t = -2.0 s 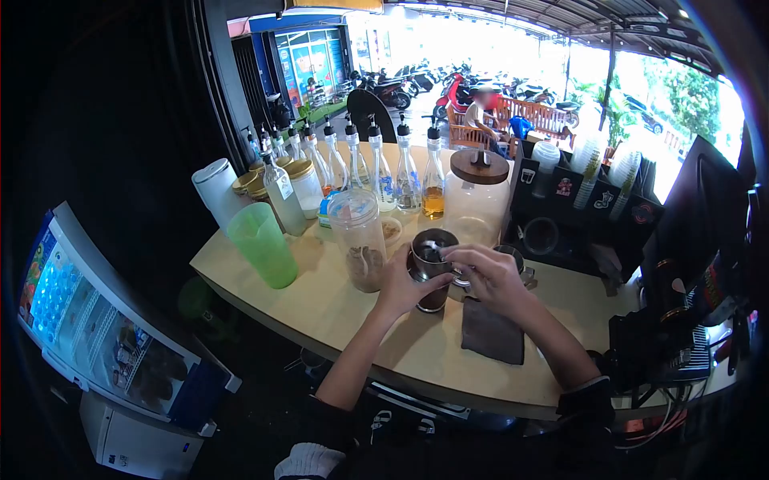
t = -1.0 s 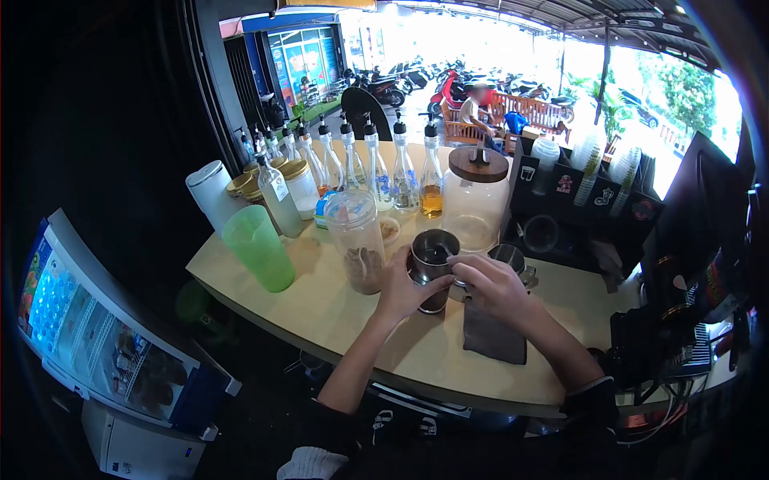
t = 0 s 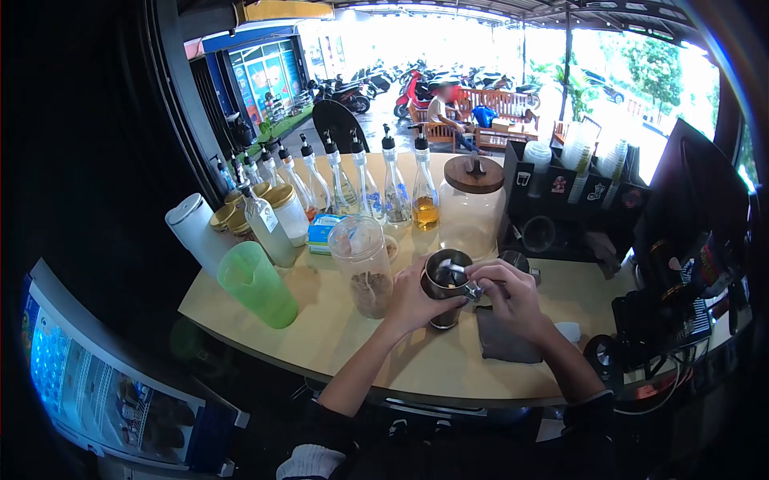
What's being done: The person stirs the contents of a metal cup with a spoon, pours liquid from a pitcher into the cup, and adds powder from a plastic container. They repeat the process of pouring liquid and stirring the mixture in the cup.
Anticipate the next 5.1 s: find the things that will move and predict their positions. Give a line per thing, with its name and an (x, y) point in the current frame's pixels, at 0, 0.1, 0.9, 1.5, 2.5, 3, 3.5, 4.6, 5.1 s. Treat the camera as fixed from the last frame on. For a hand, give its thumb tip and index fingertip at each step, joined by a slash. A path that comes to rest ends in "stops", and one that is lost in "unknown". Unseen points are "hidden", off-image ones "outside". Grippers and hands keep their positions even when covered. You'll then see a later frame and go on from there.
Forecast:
long metal spoon: (464, 270) (462, 275) (478, 261) (473, 238) (457, 232) (428, 243) (446, 237) (481, 248) (481, 256)
left hand: (463, 297)/(441, 254) (463, 298)/(441, 252) (451, 290)/(446, 232) (449, 288)/(457, 232) (441, 288)/(448, 234) (436, 291)/(449, 243) (437, 289)/(446, 236) (444, 293)/(448, 235) (444, 293)/(448, 237)
right hand: (479, 279)/(474, 274) (480, 277)/(476, 273) (505, 253)/(492, 251) (491, 219)/(483, 226) (461, 221)/(457, 235) (426, 254)/(436, 247) (441, 230)/(449, 234) (491, 229)/(480, 241) (489, 241)/(479, 250)

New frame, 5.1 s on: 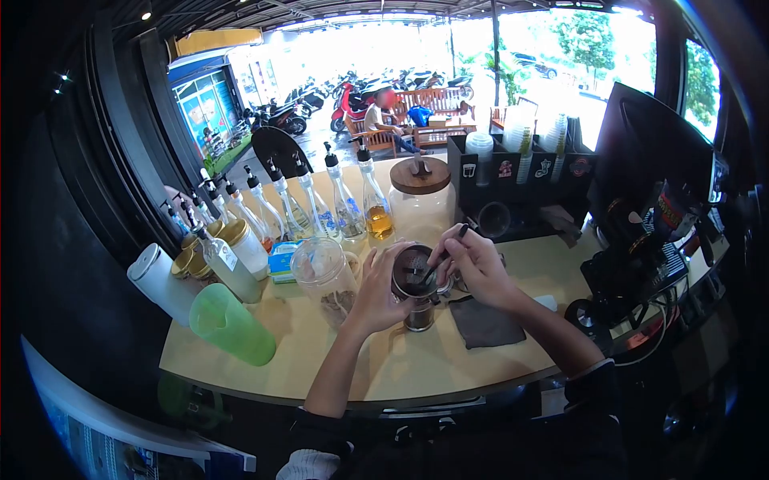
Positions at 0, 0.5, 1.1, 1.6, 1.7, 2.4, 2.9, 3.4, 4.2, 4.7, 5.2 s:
long metal spoon: (443, 253) (466, 237) (499, 230) (490, 239) (487, 246) (458, 303) (460, 309) stops
small steel pitcher: (474, 267) (474, 267) (474, 267) (474, 267) (474, 267) (474, 267) (474, 267) (474, 259) (457, 221) (451, 222) (447, 222)
left hand: (414, 296)/(407, 241) (420, 293)/(406, 238) (424, 284)/(397, 240) (423, 279)/(398, 236) (422, 279)/(398, 236) (416, 286)/(391, 242) (419, 290)/(399, 240) (423, 291)/(399, 241) stops
right hand: (448, 237)/(440, 248) (503, 215)/(487, 217) (543, 215)/(529, 220) (525, 224)/(510, 231) (515, 230)/(500, 237) (460, 326)/(455, 318) (505, 258)/(506, 251) (492, 253)/(494, 261) (465, 212)/(481, 212) (453, 215)/(470, 210) (447, 215)/(463, 206)

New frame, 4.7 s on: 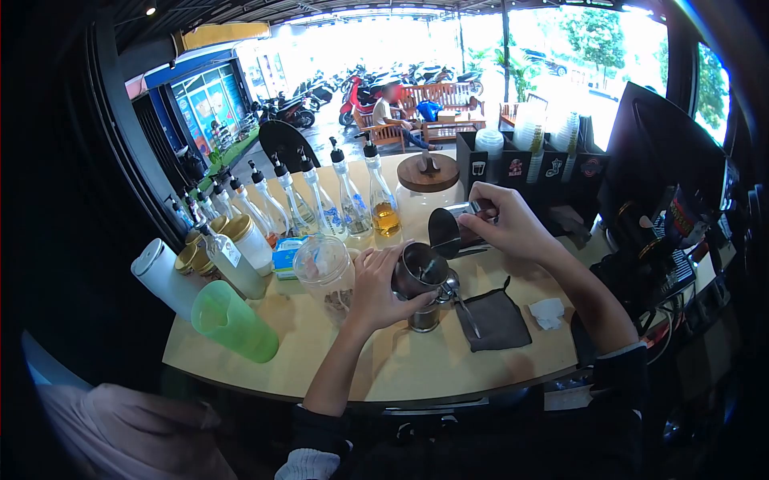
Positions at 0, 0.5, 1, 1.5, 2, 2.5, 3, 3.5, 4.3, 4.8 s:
small steel pitcher: (459, 230) (455, 228) (454, 236) (444, 229) (461, 230) (489, 261) (479, 263) (478, 261) (464, 270) (464, 270)
clear plastic powder container: (327, 277) (327, 277) (327, 277) (327, 277) (327, 277) (327, 277) (327, 277) (327, 277) (327, 277) (335, 291)
left hand: (432, 294)/(409, 240) (432, 295)/(410, 240) (430, 289)/(405, 238) (431, 293)/(405, 243) (427, 290)/(404, 239) (432, 281)/(402, 235) (430, 282)/(401, 237) (433, 292)/(407, 246) (404, 312)/(369, 272) (345, 307)/(312, 265)
right hand: (461, 216)/(479, 211) (454, 216)/(472, 207) (457, 221)/(476, 215) (445, 217)/(461, 205) (463, 205)/(479, 207) (505, 239)/(511, 244) (500, 250)/(504, 257) (505, 261)/(513, 254) (490, 297)/(501, 279) (319, 258)/(312, 253)

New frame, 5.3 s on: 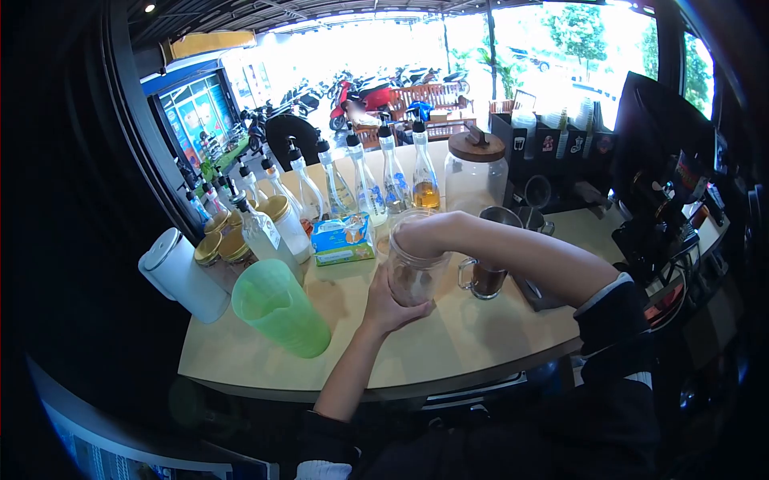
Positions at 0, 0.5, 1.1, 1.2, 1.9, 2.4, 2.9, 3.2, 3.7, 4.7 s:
white plastic spoon: hidden hidden hidden hidden (417, 270) (430, 246) (488, 203) (525, 206) (520, 213) (524, 213)
right hand: (411, 263)/(411, 254) (423, 276)/(413, 271) (431, 269)/(422, 262) (434, 267)/(425, 262) (443, 249)/(432, 253) (456, 233)/(447, 231) (515, 200)/(509, 197) (546, 205)/(543, 201) (545, 212)/(540, 208) (550, 218)/(546, 212)

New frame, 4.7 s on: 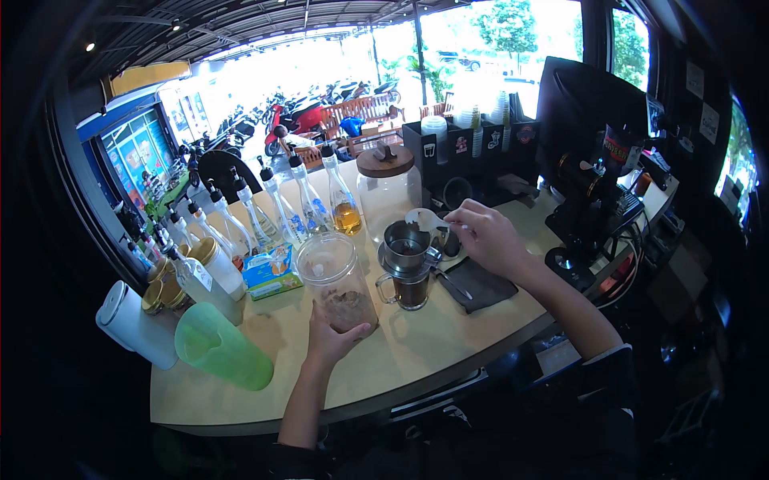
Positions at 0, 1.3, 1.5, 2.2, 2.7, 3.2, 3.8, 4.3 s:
small steel pitcher: (448, 240) (448, 240) (448, 240) (448, 240) (461, 226) (465, 222) (462, 174) (447, 172)
clear plastic powder container: (338, 284) (325, 286) (316, 284) (315, 276) stops
white plastic spoon: (434, 221) (328, 289) stops
left hand: (367, 324)/(336, 287) (350, 318)/(307, 283) (345, 314)/(297, 279) (391, 304)/(371, 283) (424, 266)/(396, 237) (418, 272)/(390, 246) stops
right hand: (456, 223)/(451, 218) (327, 257)/(317, 256) (320, 260)/(305, 257) (473, 223)/(475, 210) (467, 229)/(466, 237) (473, 228)/(474, 237) (443, 180)/(454, 180) (424, 180)/(440, 172)

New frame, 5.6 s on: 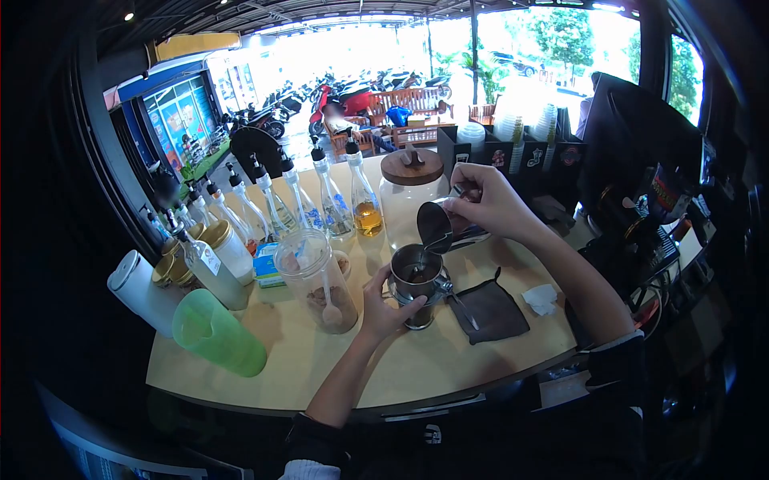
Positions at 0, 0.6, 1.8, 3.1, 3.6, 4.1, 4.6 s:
long metal spoon: (463, 308) (463, 308) (463, 308) (463, 308) (458, 304) (465, 294) (459, 249)
small steel pitcher: (451, 224) (441, 216) (445, 212) (461, 255) stops
right hand: (446, 200)/(459, 192) (437, 193)/(454, 184) (437, 189)/(455, 181) (481, 240)/(483, 245) (460, 310)/(464, 301) (473, 301)/(476, 297) (479, 245)/(485, 244)

